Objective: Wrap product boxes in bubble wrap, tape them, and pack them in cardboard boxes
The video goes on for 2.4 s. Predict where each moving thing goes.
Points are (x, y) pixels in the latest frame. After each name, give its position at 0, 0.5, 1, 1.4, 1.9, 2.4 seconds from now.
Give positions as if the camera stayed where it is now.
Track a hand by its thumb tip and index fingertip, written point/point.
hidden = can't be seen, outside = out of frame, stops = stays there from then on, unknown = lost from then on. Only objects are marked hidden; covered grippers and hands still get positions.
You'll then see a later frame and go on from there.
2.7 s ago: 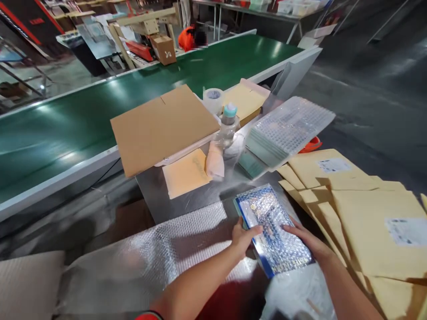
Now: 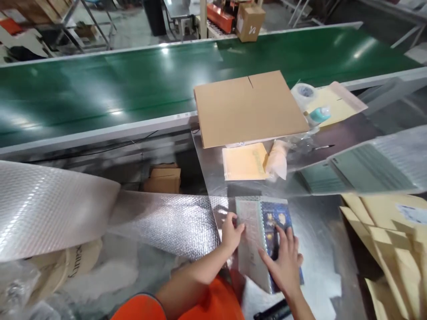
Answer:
stack of blue and mint spiral notebooks: (268, 242) (265, 237) (283, 241) (336, 251) (311, 250) (311, 250)
sheet of bubble wrap: (187, 227) (183, 224) (203, 226) (228, 232) (204, 232) (197, 230)
right hand: (260, 243)/(274, 227) (245, 240)/(260, 226) (286, 242)/(300, 234) (350, 253)/(339, 240) (300, 250)/(319, 238) (292, 252)/(306, 239)

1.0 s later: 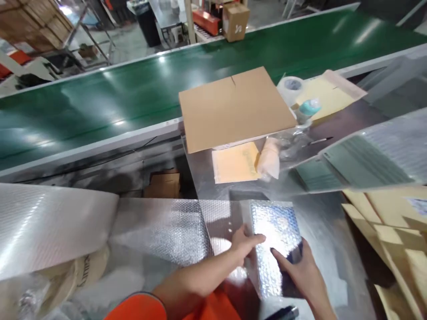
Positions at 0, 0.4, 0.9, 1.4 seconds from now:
stack of blue and mint spiral notebooks: (276, 244) (335, 254) (305, 254) (303, 254)
sheet of bubble wrap: (193, 231) (219, 236) (193, 237) (187, 236)
right hand: (276, 246)/(295, 236) (350, 256)/(341, 242) (292, 254)/(313, 240) (282, 256)/(298, 242)

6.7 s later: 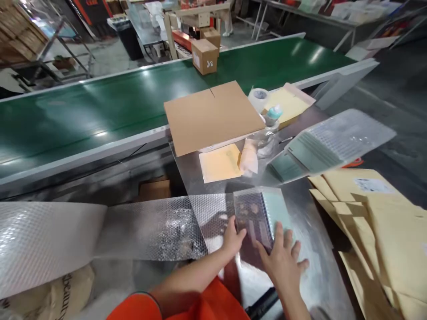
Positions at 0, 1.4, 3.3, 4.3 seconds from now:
stack of blue and mint spiral notebooks: (264, 224) (259, 226) (250, 227) (258, 223)
sheet of bubble wrap: (180, 228) (168, 230) (166, 228) (169, 224)
right hand: (260, 236)/(279, 225) (257, 237)/(271, 221) (249, 238)/(262, 220) (243, 234)/(256, 218)

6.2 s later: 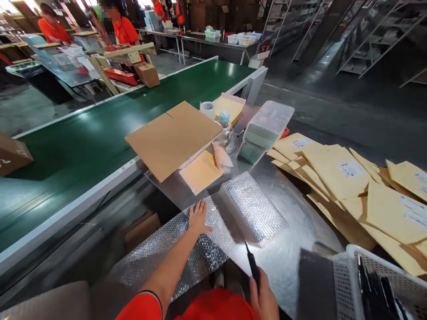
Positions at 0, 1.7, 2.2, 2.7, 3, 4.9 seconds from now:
stack of blue and mint spiral notebooks: (252, 208) (247, 208) (247, 211) (247, 216) (247, 224) (255, 232)
sheet of bubble wrap: (180, 249) (240, 212) (247, 211) (247, 216) (246, 224) (255, 232)
black-handled knife: (252, 262) (308, 263) stops
left hand: (211, 228)/(205, 203) (223, 214)/(224, 219) (232, 204)/(234, 208) (258, 203)/(252, 195) (260, 234)/(262, 216) (245, 241)/(256, 225)
right hand: (244, 265)/(243, 257) (276, 216)/(277, 206) (261, 210)/(259, 197) (251, 231)/(241, 220) (255, 251)/(249, 251) unknown

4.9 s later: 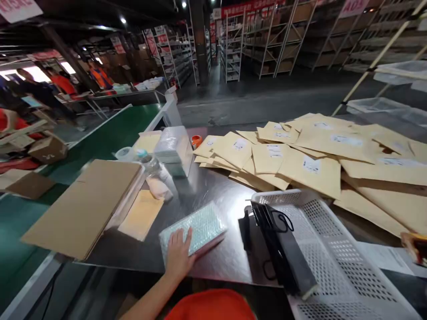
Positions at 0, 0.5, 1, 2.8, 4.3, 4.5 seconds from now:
stack of blue and mint spiral notebooks: (193, 235) (183, 240) (185, 238) (185, 204) (184, 190) (184, 192)
sheet of bubble wrap: (193, 235) (183, 240) (185, 238) (185, 204) (184, 190) (184, 192)
yellow tape dispenser: hidden hidden (187, 232) hidden (192, 220) (197, 236)
left hand: (190, 249)/(191, 228) (193, 249)/(191, 237) (192, 250)/(180, 222) (176, 207)/(180, 190) (175, 199)/(179, 175) unknown

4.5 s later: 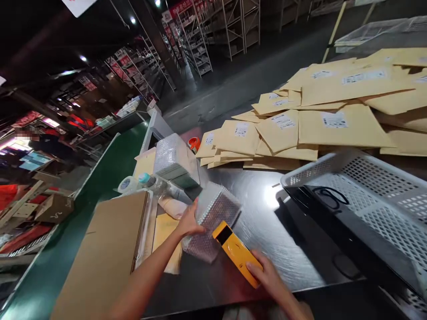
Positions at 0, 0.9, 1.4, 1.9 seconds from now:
stack of blue and mint spiral notebooks: (202, 204) (208, 219) stops
sheet of bubble wrap: (202, 204) (208, 219) stops
yellow tape dispenser: (238, 254) (240, 271) (257, 261) (274, 251)
right hand: (246, 261)/(244, 263) (244, 270)/(245, 279) unknown

